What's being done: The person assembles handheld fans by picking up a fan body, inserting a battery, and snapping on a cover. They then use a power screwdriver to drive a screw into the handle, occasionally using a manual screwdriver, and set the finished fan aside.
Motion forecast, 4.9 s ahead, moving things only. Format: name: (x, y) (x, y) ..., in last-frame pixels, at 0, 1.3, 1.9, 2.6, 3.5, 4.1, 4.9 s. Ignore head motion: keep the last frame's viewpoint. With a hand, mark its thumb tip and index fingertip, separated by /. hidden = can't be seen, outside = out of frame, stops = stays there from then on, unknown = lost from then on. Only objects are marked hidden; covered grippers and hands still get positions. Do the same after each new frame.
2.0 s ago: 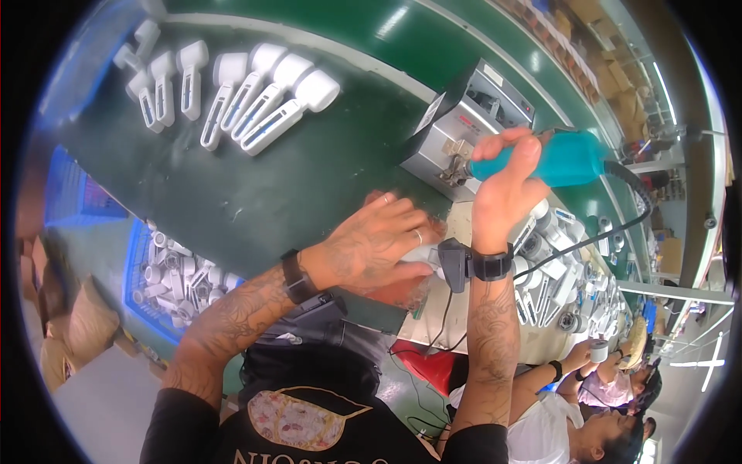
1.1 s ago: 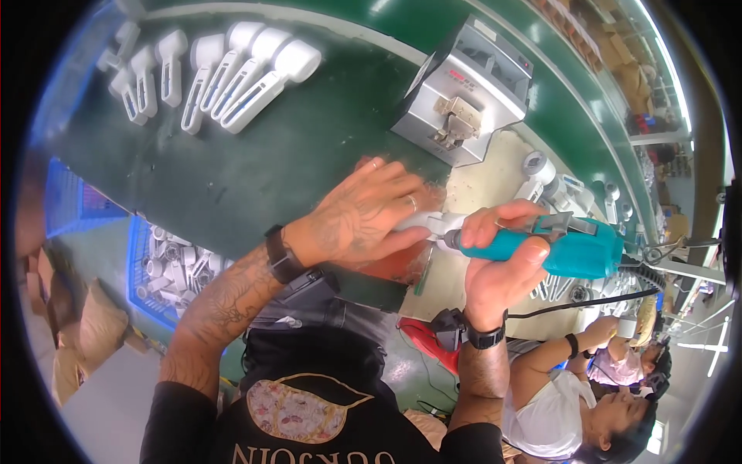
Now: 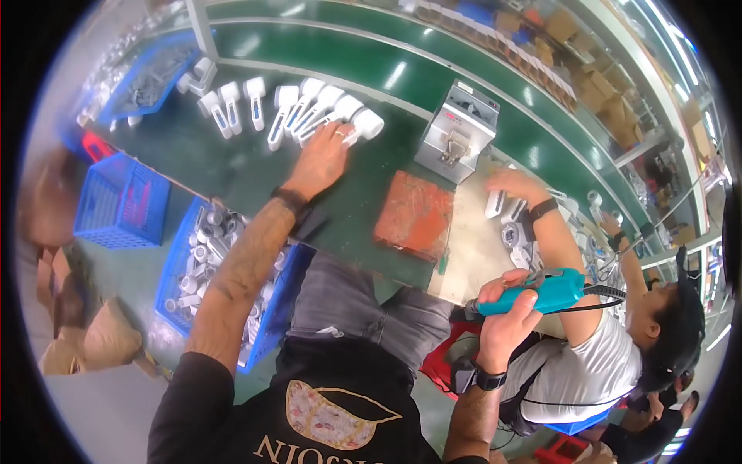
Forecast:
teal power screwdriver: (537, 295) (540, 285) (508, 257) (502, 239) (548, 183) (500, 119) (516, 170)
white handheld fan: (355, 131) hidden hidden hidden (254, 117) stops
white handheld fan: hidden hidden (499, 201) (494, 219) (453, 188) (439, 188) (447, 187)
left hand: (345, 143)/(349, 127) (498, 190)/(493, 179) (491, 188)/(479, 176) (455, 211)/(453, 205) (437, 218)/(440, 205) (444, 226)/(451, 200) (440, 224)/(446, 200)
right hand: (532, 292)/(508, 275) (517, 279)/(510, 268) (495, 261)/(494, 250) (488, 244)/(493, 228) (550, 183)/(512, 170) (485, 107)/(473, 115) (502, 160)/(486, 161)

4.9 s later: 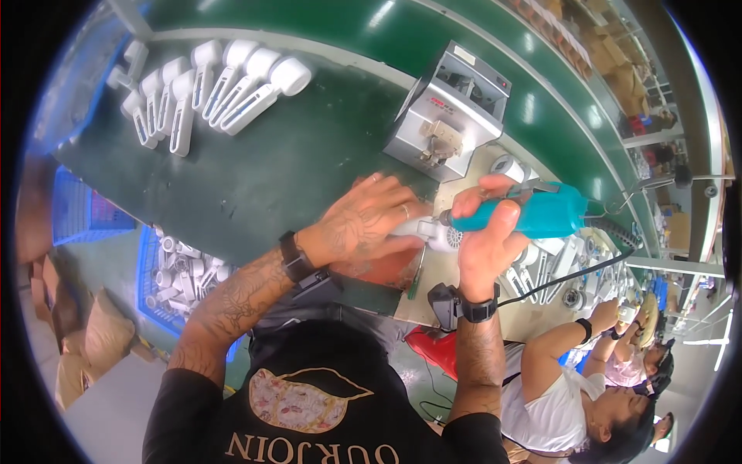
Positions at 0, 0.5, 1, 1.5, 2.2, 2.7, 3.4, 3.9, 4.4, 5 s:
teal power screwdriver: (524, 213) (514, 207) (520, 127) (537, 208) (519, 236) (482, 221) (487, 321) (508, 374) (495, 324) (488, 274)
white handheld fan: (422, 231) (420, 231) (419, 232) (427, 232) (425, 228) (390, 236) (270, 118) stops
white handheld fan: hidden hidden hidden hidden hidden (577, 325) (577, 325) (525, 312) (535, 289) (463, 260)
left hand: (414, 244)/(425, 211) (417, 244)/(425, 212) (410, 231)/(425, 209) (410, 232)/(427, 212) (416, 235)/(432, 213) (395, 244)/(402, 226) (425, 196)/(434, 180) (498, 291)/(502, 264) (421, 242)/(444, 219) (401, 243)/(416, 216)
right hand: (508, 205)/(484, 180) (495, 196)/(472, 192) (505, 104)/(481, 104) (520, 196)/(490, 175) (482, 227)/(466, 209) (457, 226)/(447, 226) (454, 331)/(464, 302) (488, 387)/(480, 342) (470, 334)/(464, 295) (455, 271)/(455, 245)

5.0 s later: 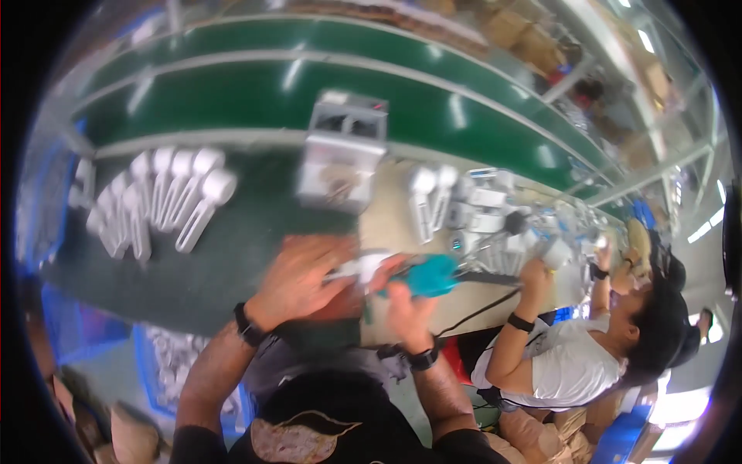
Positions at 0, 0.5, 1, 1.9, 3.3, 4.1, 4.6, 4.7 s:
teal power screwdriver: (424, 276) (457, 238) (391, 135) (422, 210) (388, 144) (428, 235) (419, 242) (420, 244)
white handheld fan: (354, 269) (345, 267) (330, 264) (346, 262) (342, 262) (348, 261) (347, 263) (350, 267)
left hand: (342, 277)/(347, 249) (355, 270)/(348, 253) (359, 269)/(357, 242) (357, 271)/(355, 248) (352, 270)/(358, 247) stops
right hand: (387, 284)/(388, 262) (455, 245)/(413, 213) (365, 128)/(354, 137) (398, 206)/(386, 197) (365, 138)/(358, 145) (401, 236)/(390, 223) (391, 242)/(385, 241) (396, 243)/(387, 241)

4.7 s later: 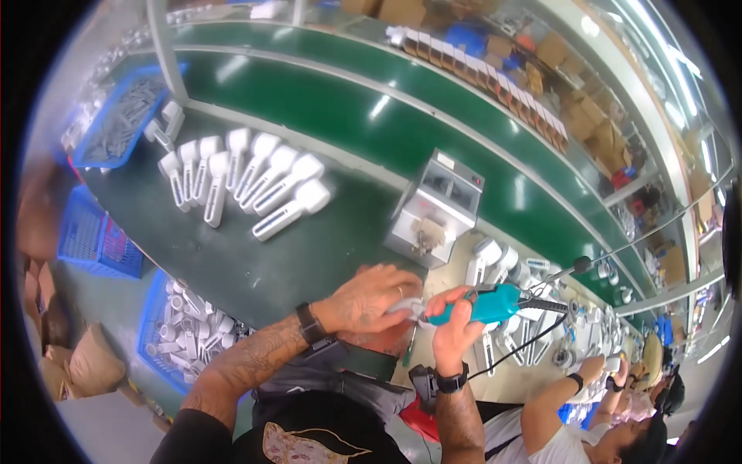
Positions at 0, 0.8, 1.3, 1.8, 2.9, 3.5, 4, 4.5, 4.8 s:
teal power screwdriver: (479, 305) (517, 395) (506, 409) (492, 358) (510, 329) (509, 344) (502, 356) (495, 351) (485, 344)
white handheld fan: (407, 307) (306, 223) stops
white handheld fan: (481, 261) (481, 261) (480, 251) (427, 309) (416, 322) stops
left hand: (403, 310)/(417, 292) (411, 275)/(410, 261) (485, 268)/(474, 254) (419, 313)/(422, 298) (402, 327)/(406, 316) (395, 329)/(401, 317) (401, 333)/(407, 311) stops
right hand: (462, 299)/(451, 296) (500, 404)/(486, 372) (489, 420)/(479, 386) (475, 363)/(463, 338) (506, 337)/(480, 304) (502, 356)/(478, 322) (506, 367)/(481, 336) (501, 366)/(470, 332) (483, 356)/(458, 322)

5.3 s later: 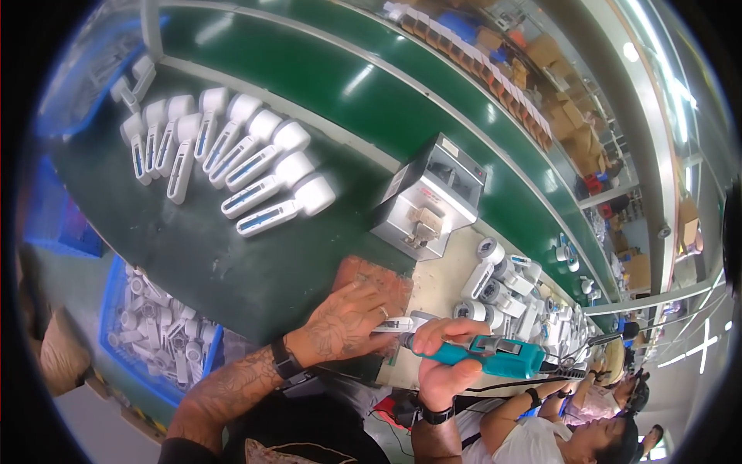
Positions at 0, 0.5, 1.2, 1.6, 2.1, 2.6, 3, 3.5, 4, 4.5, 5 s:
teal power screwdriver: (487, 354) (480, 353) (462, 346) (449, 350) (450, 360) (522, 301) (493, 212) (510, 276) (499, 291) (491, 286) (507, 243)
white handheld fan: (400, 325) (396, 327) (395, 326) (394, 325) (392, 326) (411, 318) (399, 305) (411, 307) stops
left hand: (386, 336)/(398, 314) (387, 335)/(398, 312) (388, 336)/(390, 317) (390, 334)/(394, 315) (392, 334)/(393, 318) (400, 320)/(393, 300) (403, 320)/(408, 289) stops
right hand: (479, 373)/(450, 324) (480, 373)/(450, 323) (484, 363)/(449, 308) (455, 365)/(437, 307) (457, 379)/(441, 312) (544, 292)/(507, 260) (480, 194)/(460, 194) (503, 265)/(475, 250) (489, 286)/(466, 266) (478, 284)/(455, 274) (498, 220)/(474, 216)

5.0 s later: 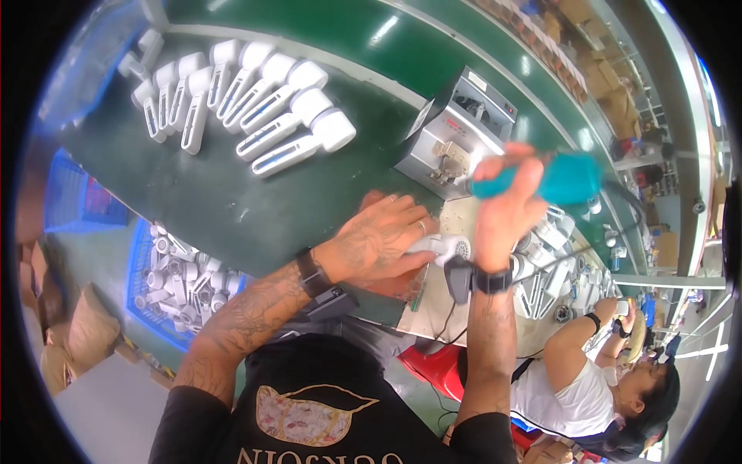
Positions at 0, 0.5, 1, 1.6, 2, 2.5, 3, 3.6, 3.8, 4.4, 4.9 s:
teal power screwdriver: (541, 180) (529, 180) (534, 268) (520, 226) stops
white handheld fan: (435, 247) (430, 245) (434, 245) (385, 185) (342, 201) (352, 203) (344, 199) (325, 206) (321, 196) (333, 193) (327, 198)
small green manual screwdriver: (417, 296) (417, 296) (417, 296) (417, 296) (430, 305) (402, 306) (388, 276) (429, 188) (424, 224) (364, 269) (360, 264)
left hand: (427, 256)/(434, 229) (416, 247)/(429, 228) (421, 249)/(432, 230) (368, 199)/(377, 183) (331, 217)/(337, 197) (344, 237)/(336, 194) (339, 236)/(329, 195) (324, 233)/(315, 198) (318, 227)/(306, 195) (336, 235)/(318, 194) (332, 234)/(311, 197)
right hand: (531, 155)/(506, 151) (513, 159)/(488, 154) (521, 268)/(497, 235) (436, 304)/(467, 290) (426, 305)/(435, 293) (410, 317)/(410, 305) (395, 295)/(397, 273) (448, 170)/(430, 144) (425, 230)/(413, 203) (377, 290)/(369, 268) (370, 290)/(368, 265)

